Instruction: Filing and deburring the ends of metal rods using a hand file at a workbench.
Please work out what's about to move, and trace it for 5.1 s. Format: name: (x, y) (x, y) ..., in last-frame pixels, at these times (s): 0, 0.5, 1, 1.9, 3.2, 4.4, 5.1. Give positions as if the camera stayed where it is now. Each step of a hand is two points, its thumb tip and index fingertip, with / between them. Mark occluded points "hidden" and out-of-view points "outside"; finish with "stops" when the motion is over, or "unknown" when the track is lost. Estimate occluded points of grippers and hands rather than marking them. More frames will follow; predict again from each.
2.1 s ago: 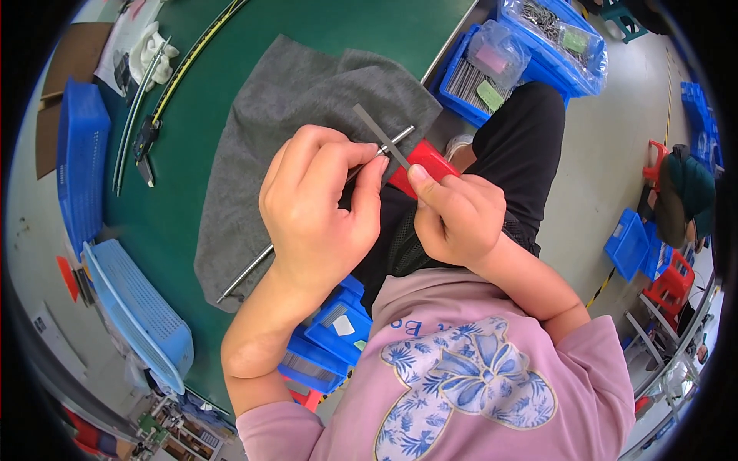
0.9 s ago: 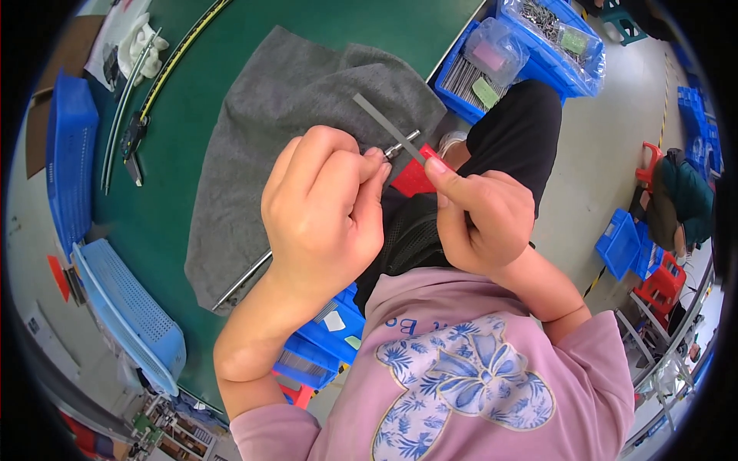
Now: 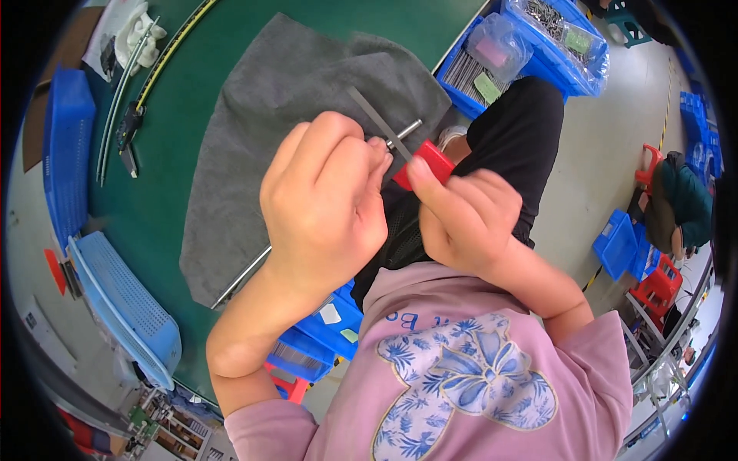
flat metal hand file: (383, 126) (394, 141) (377, 118) (400, 144) (375, 116) (359, 104) (396, 77)
right hand: (431, 185)/(408, 156) (425, 183)/(410, 162) (415, 175)/(402, 155) (448, 207)/(420, 173) (423, 189)/(402, 168) (426, 185)/(400, 156) (460, 162)/(436, 124)

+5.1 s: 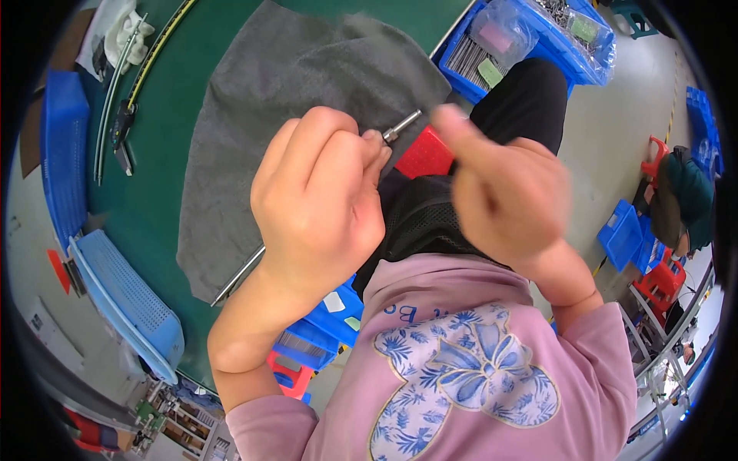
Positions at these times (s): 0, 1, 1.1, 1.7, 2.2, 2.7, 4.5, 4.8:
flat metal hand file: (398, 60) (366, 98) (385, 122) (389, 119) (407, 102) (393, 120) (347, 80) (386, 120)
steel rod with collar: (395, 131) (404, 124) (401, 128) (400, 115) (429, 131) (402, 123) (405, 115) (403, 125)
left hand: (370, 147)/(366, 153) (372, 151)/(371, 151) (373, 154)/(370, 153) (367, 149)/(370, 142) (403, 162)/(399, 161) (374, 152)/(373, 146) (369, 145)/(369, 144) (372, 151)/(367, 152)
right hand: (467, 151)/(442, 111) (437, 182)/(411, 146) (447, 203)/(416, 160) (443, 185)/(418, 155) (454, 174)/(430, 148) (436, 186)/(408, 153) (422, 148)/(389, 121) (434, 174)/(412, 153)

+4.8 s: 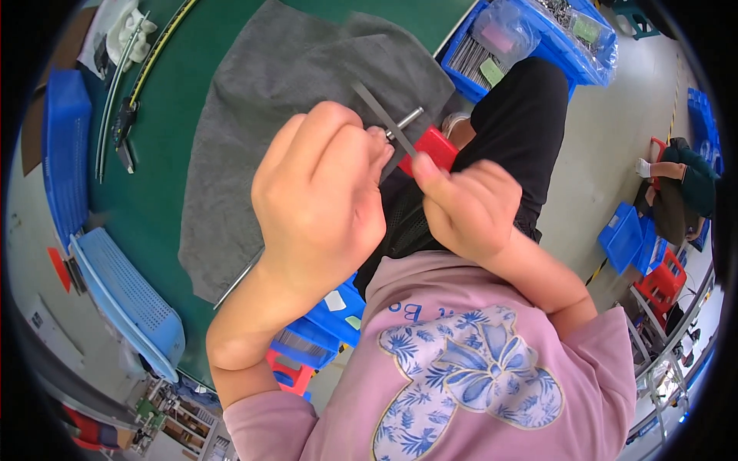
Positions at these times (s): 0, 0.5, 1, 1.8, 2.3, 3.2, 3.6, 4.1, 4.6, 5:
flat metal hand file: (386, 120) (391, 131) (340, 78) (375, 104) (387, 127) (393, 138) (405, 159) (438, 156) (466, 102) (475, 114)
steel rod with collar: (402, 124) (398, 126) (404, 117) (407, 125) (400, 128) (397, 127) (382, 124) (385, 122) (78, 222) (129, 121)
left hand: (372, 151)/(367, 152) (371, 152)/(365, 153) (371, 149)/(365, 153) (376, 152)/(370, 151) (370, 155)/(364, 157) (370, 150)/(361, 152) (367, 149)/(355, 154) (372, 145)/(358, 149) (39, 186)/(41, 186) (154, 41)/(149, 39)
right hand: (434, 174)/(412, 152) (429, 174)/(405, 160) (424, 159)/(395, 126) (442, 171)/(411, 141) (433, 178)/(409, 153) (438, 181)/(416, 160) (452, 196)/(430, 187) (470, 197)/(457, 184) (487, 163)/(482, 150) (490, 161)/(487, 148)

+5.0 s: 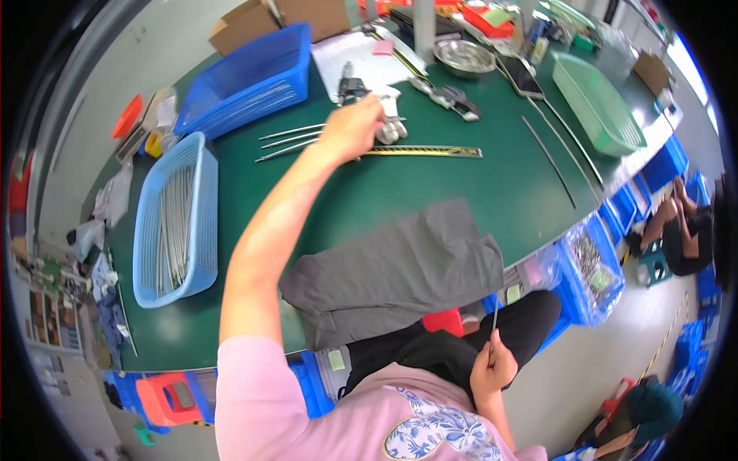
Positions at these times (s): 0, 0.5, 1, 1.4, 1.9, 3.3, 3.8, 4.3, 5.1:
flat metal hand file: (496, 309) hidden hidden hidden (476, 279) (474, 287) (475, 275) (475, 270) (469, 293)
steel rod with collar: (314, 141) (334, 131) (334, 131) (334, 131) hidden hidden hidden hidden hidden
steel rod with collar: hidden hidden hidden (150, 212) (435, 253) (482, 286) stops
left hand: (379, 125)/(378, 121) (226, 129)/(221, 129) (171, 213)/(169, 209) (152, 206)/(146, 206) (360, 244)/(390, 236) (462, 286)/(469, 281) (465, 288)/(466, 285) stops
right hand: (488, 340)/(493, 330) (508, 316)/(520, 299) (517, 301)/(528, 283) (500, 324)/(512, 309) (481, 321)/(484, 301) (469, 335)/(479, 310) (467, 332)/(478, 299) (474, 332)/(479, 299) (466, 337)/(470, 311)

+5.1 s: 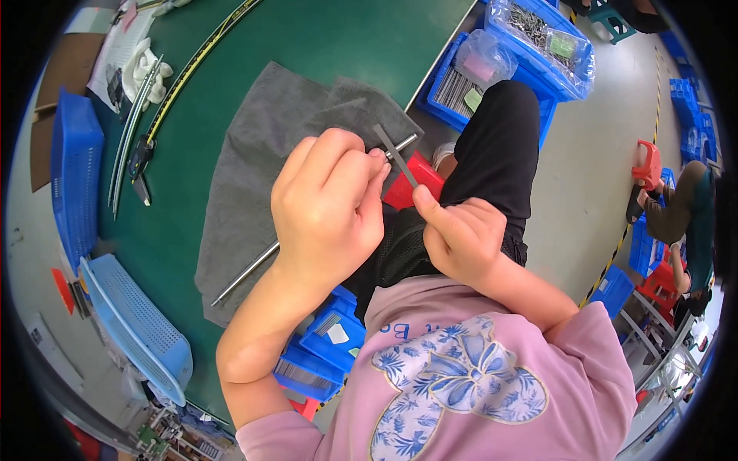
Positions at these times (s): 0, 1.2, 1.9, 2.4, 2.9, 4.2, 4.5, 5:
flat metal hand file: (398, 158) (381, 150) (358, 112) (382, 139) (388, 149) (393, 158) (394, 160) (347, 107)
right hand: (436, 211)/(412, 185) (417, 192)/(401, 170) (430, 191)/(397, 158) (440, 201)/(409, 170) (442, 202)/(412, 172) (426, 195)/(405, 176) (431, 193)/(410, 174) (424, 187)/(390, 155)

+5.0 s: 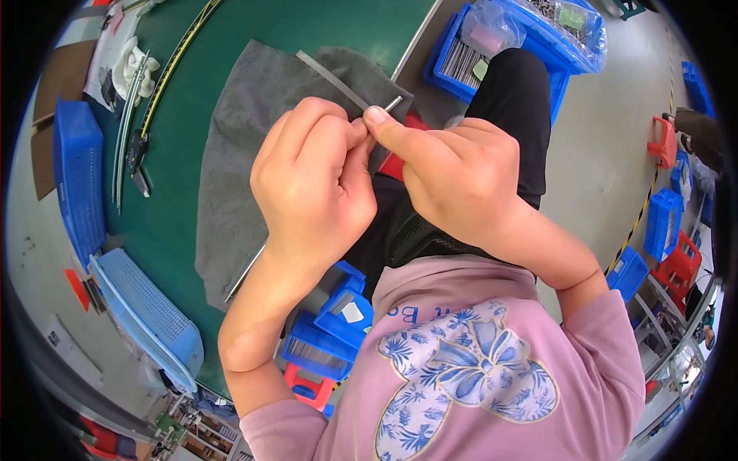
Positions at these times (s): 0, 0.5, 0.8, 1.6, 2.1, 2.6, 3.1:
flat metal hand file: (337, 83) (384, 126) (390, 132) (367, 111) (359, 110) (437, 160) (467, 49)
steel rod with collar: (389, 108) (386, 116) (387, 118) (385, 120) (381, 118) (377, 120) (383, 123)
right hand: (425, 163)/(383, 130) (450, 183)/(409, 151) (454, 192)/(412, 156) (431, 170)/(402, 151) (421, 166)/(394, 143) (458, 199)/(446, 187) (453, 130)/(435, 87)

